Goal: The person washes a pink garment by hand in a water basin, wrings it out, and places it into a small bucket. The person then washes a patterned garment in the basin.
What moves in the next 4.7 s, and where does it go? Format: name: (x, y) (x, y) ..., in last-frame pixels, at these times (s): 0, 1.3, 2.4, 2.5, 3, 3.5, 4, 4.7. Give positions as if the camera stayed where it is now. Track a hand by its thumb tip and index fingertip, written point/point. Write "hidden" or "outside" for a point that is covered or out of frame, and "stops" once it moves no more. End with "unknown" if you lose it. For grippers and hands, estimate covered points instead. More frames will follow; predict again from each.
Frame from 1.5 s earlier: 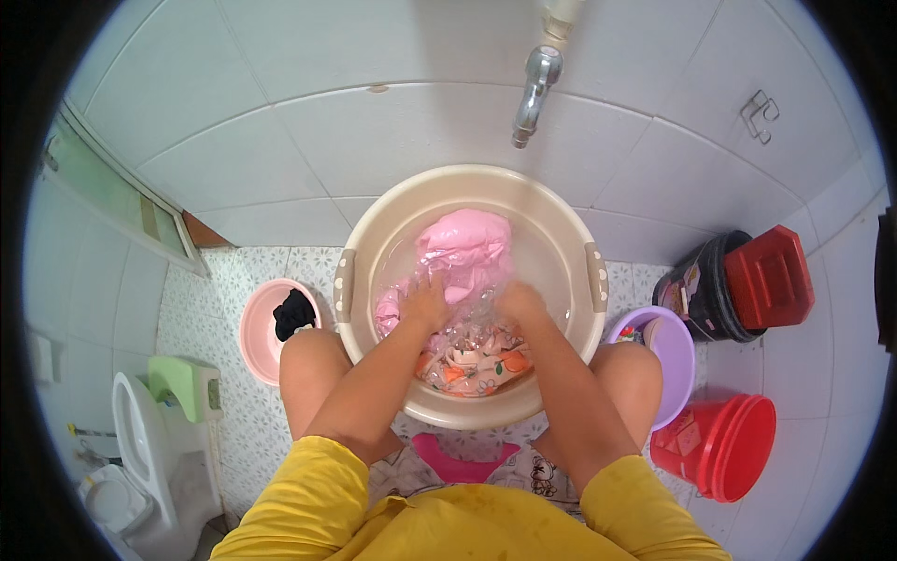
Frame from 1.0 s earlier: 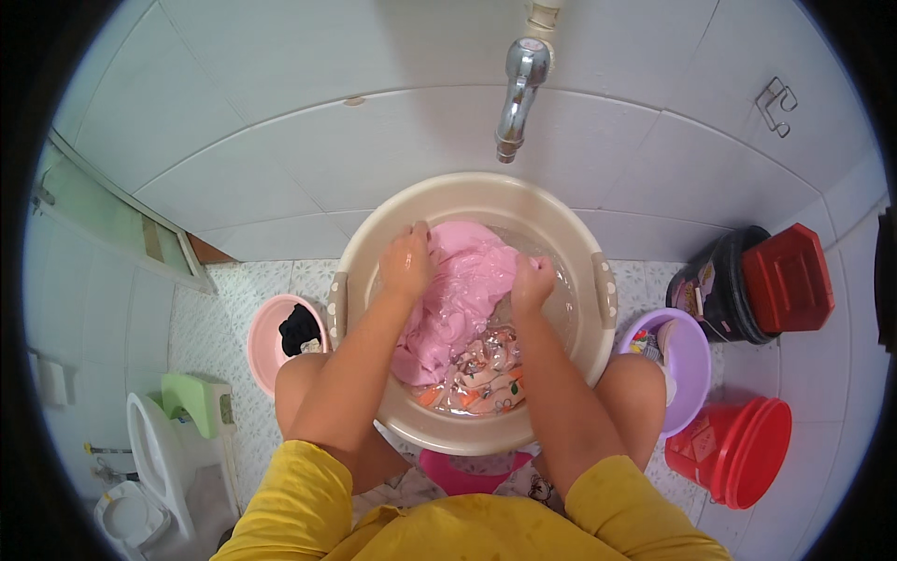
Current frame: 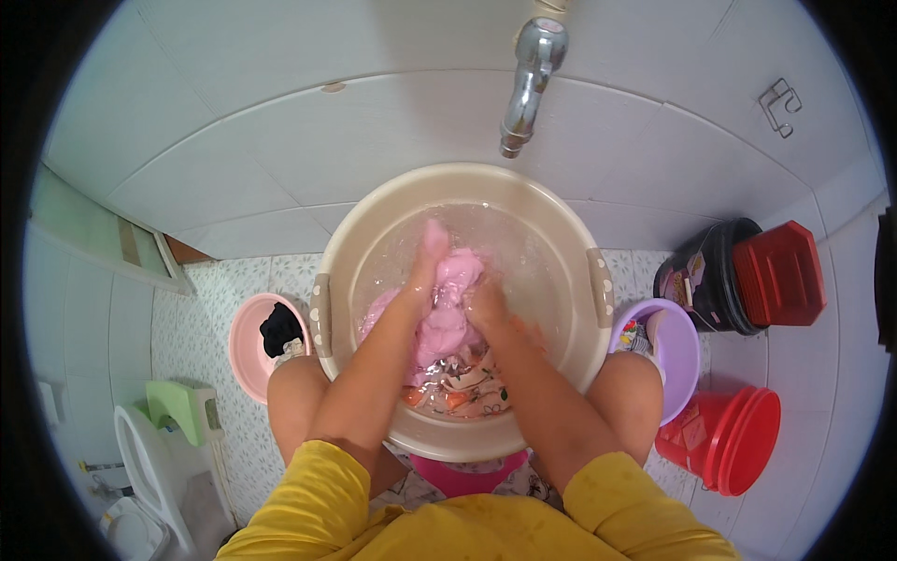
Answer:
pink garment: (443, 299) (442, 307) (447, 286) (445, 289) (451, 288) (444, 293) (450, 294) (460, 285)
left hand: (441, 235)/(445, 237) (445, 284)/(430, 262) (458, 288)/(450, 249) (452, 294)/(448, 257) (435, 254)/(428, 230) (448, 280)/(425, 248) (433, 274)/(429, 259) (433, 298)/(430, 259)
right hand: (474, 280)/(483, 270) (481, 273)/(497, 254) (479, 271)/(488, 235) (478, 284)/(484, 244) (516, 263)/(523, 258) (489, 284)/(492, 275) (494, 282)/(507, 267) (490, 247)/(501, 239)

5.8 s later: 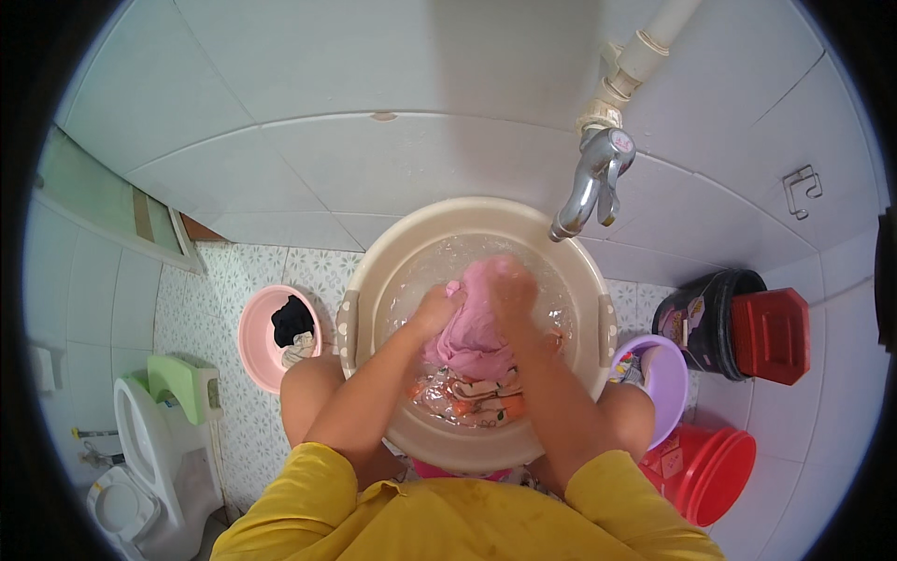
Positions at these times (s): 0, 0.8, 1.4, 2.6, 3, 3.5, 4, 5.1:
pink garment: (472, 320) (479, 310) (453, 321) (466, 319) (463, 319) (466, 322) (466, 297) (466, 306)
left hand: (464, 285)/(466, 282) (474, 304)/(465, 272) (453, 275)/(471, 272) (442, 273)/(434, 263) (435, 310)/(432, 291) (451, 349)/(458, 309) (436, 266)/(440, 259) (443, 290)/(429, 268)
right hand: (494, 272)/(503, 271) (501, 304)/(514, 280) (437, 297)/(449, 286) (498, 294)/(499, 281) (511, 280)/(510, 274) (482, 301)/(486, 273) (519, 265)/(526, 258) (505, 286)/(515, 275)

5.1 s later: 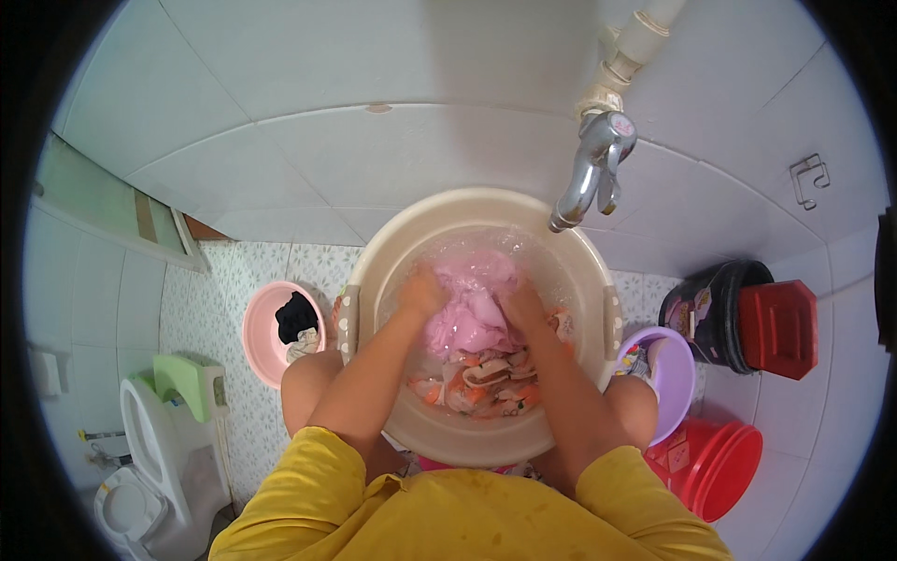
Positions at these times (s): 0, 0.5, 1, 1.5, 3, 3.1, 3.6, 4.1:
pink garment: (469, 300) (481, 304) (474, 307) (464, 322) (482, 305) (472, 308) stops
left hand: (445, 284)/(431, 262) (469, 309)/(467, 264) (453, 284)/(446, 261) (456, 262)/(483, 272) (436, 283)/(440, 265) (434, 286)/(440, 266) (464, 318)/(475, 286) (449, 315)/(450, 304)
right hand: (509, 279)/(520, 268) (510, 274)/(528, 261) (509, 277)/(526, 264) (451, 285)/(461, 276) (526, 264)/(521, 262) (521, 267)/(517, 262) (505, 289)/(509, 274) (525, 288)/(515, 296)

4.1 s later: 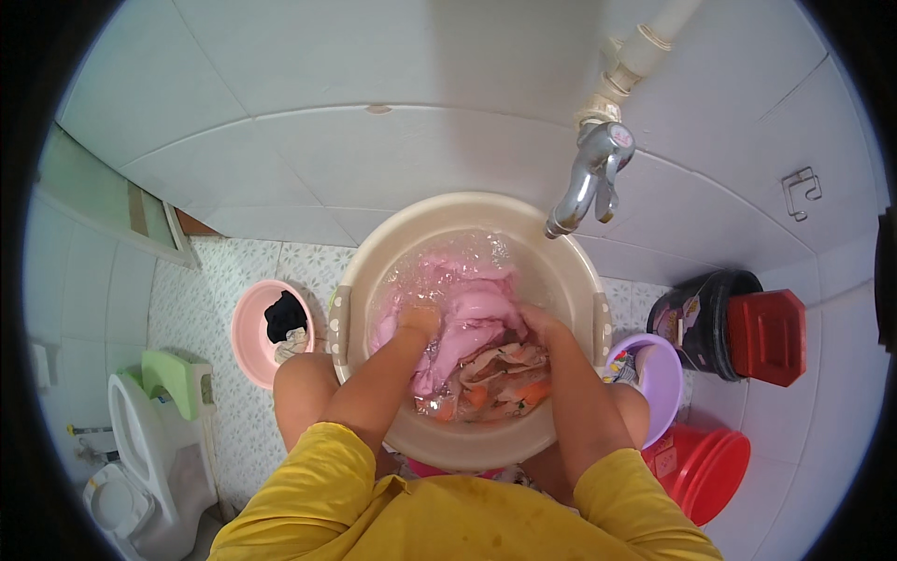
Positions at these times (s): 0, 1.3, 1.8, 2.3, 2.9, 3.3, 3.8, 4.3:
pink garment: (460, 313) (462, 312) (452, 314) (456, 312) (457, 306) (439, 326) (445, 324) (450, 314)
left hand: (436, 319)/(436, 308) (428, 290)/(423, 272) (427, 304)/(411, 279) (447, 316)/(441, 273) (447, 274)/(436, 258) (445, 274)/(459, 276) (440, 314)/(440, 277) (444, 292)/(435, 267)
right hand: (512, 292)/(502, 300) (499, 282)/(510, 277) (499, 283)/(516, 265) (479, 293)/(500, 265) (473, 282)/(496, 267) (420, 301)/(434, 286) (465, 287)/(478, 258) (482, 287)/(486, 268)

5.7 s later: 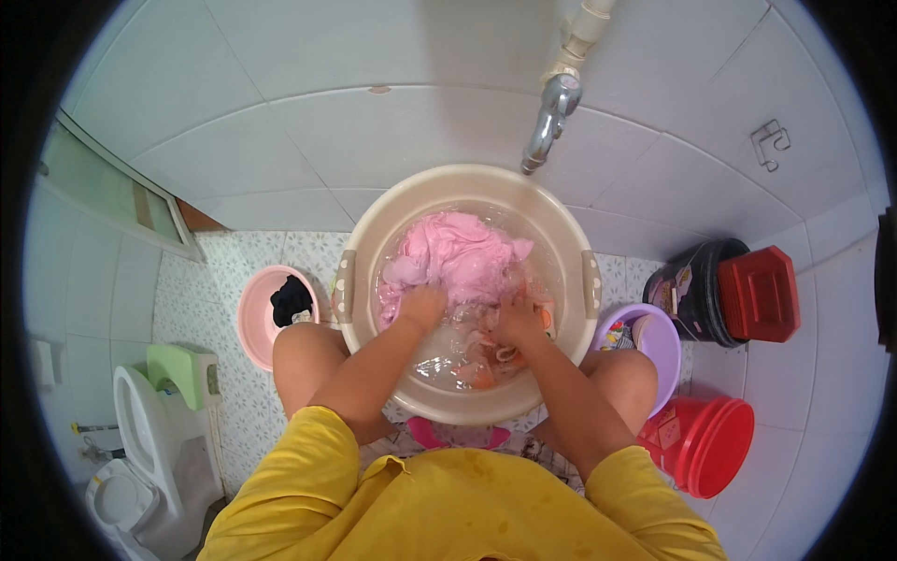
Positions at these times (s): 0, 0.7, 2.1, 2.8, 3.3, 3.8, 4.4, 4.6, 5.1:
left hand: (440, 310)/(439, 287) (437, 246)/(440, 226) (418, 303)/(425, 299) (413, 252)/(418, 254) (461, 278)/(475, 238) (443, 277)/(433, 259) (434, 260)/(424, 235) (435, 289)/(423, 252) (440, 275)/(424, 236)
right hand: (482, 327)/(505, 293) (510, 229)/(500, 231) (484, 287)/(493, 274) (500, 260)/(503, 250) (492, 268)/(504, 237) (488, 264)/(512, 240) (483, 279)/(485, 264) (501, 254)/(504, 251) (506, 252)/(512, 245)

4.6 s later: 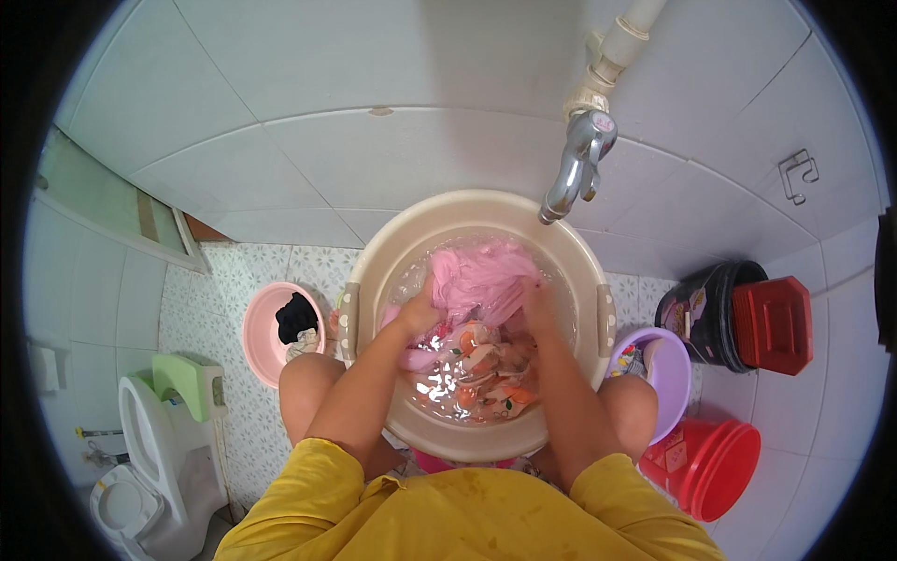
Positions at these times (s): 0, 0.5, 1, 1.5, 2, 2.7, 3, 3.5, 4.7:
pink garment: (474, 285) (474, 285) (467, 293) (468, 298) (466, 298) (450, 307) (447, 310) (445, 305) (467, 292)
left hand: (447, 313)/(435, 274) (452, 300)/(436, 259) (453, 323)/(444, 300) (458, 316)/(449, 278) (439, 305)/(439, 284) (451, 262)/(473, 269) (460, 271)/(481, 273) (416, 260)/(422, 259) (467, 282)/(438, 249)
right hand: (516, 281)/(519, 276) (521, 277)/(528, 269) (505, 311)/(520, 292) (513, 295)/(522, 288) (513, 289)/(524, 276) (444, 307)/(461, 294) (431, 291)/(445, 291) (483, 294)/(507, 277) (515, 273)/(524, 264)

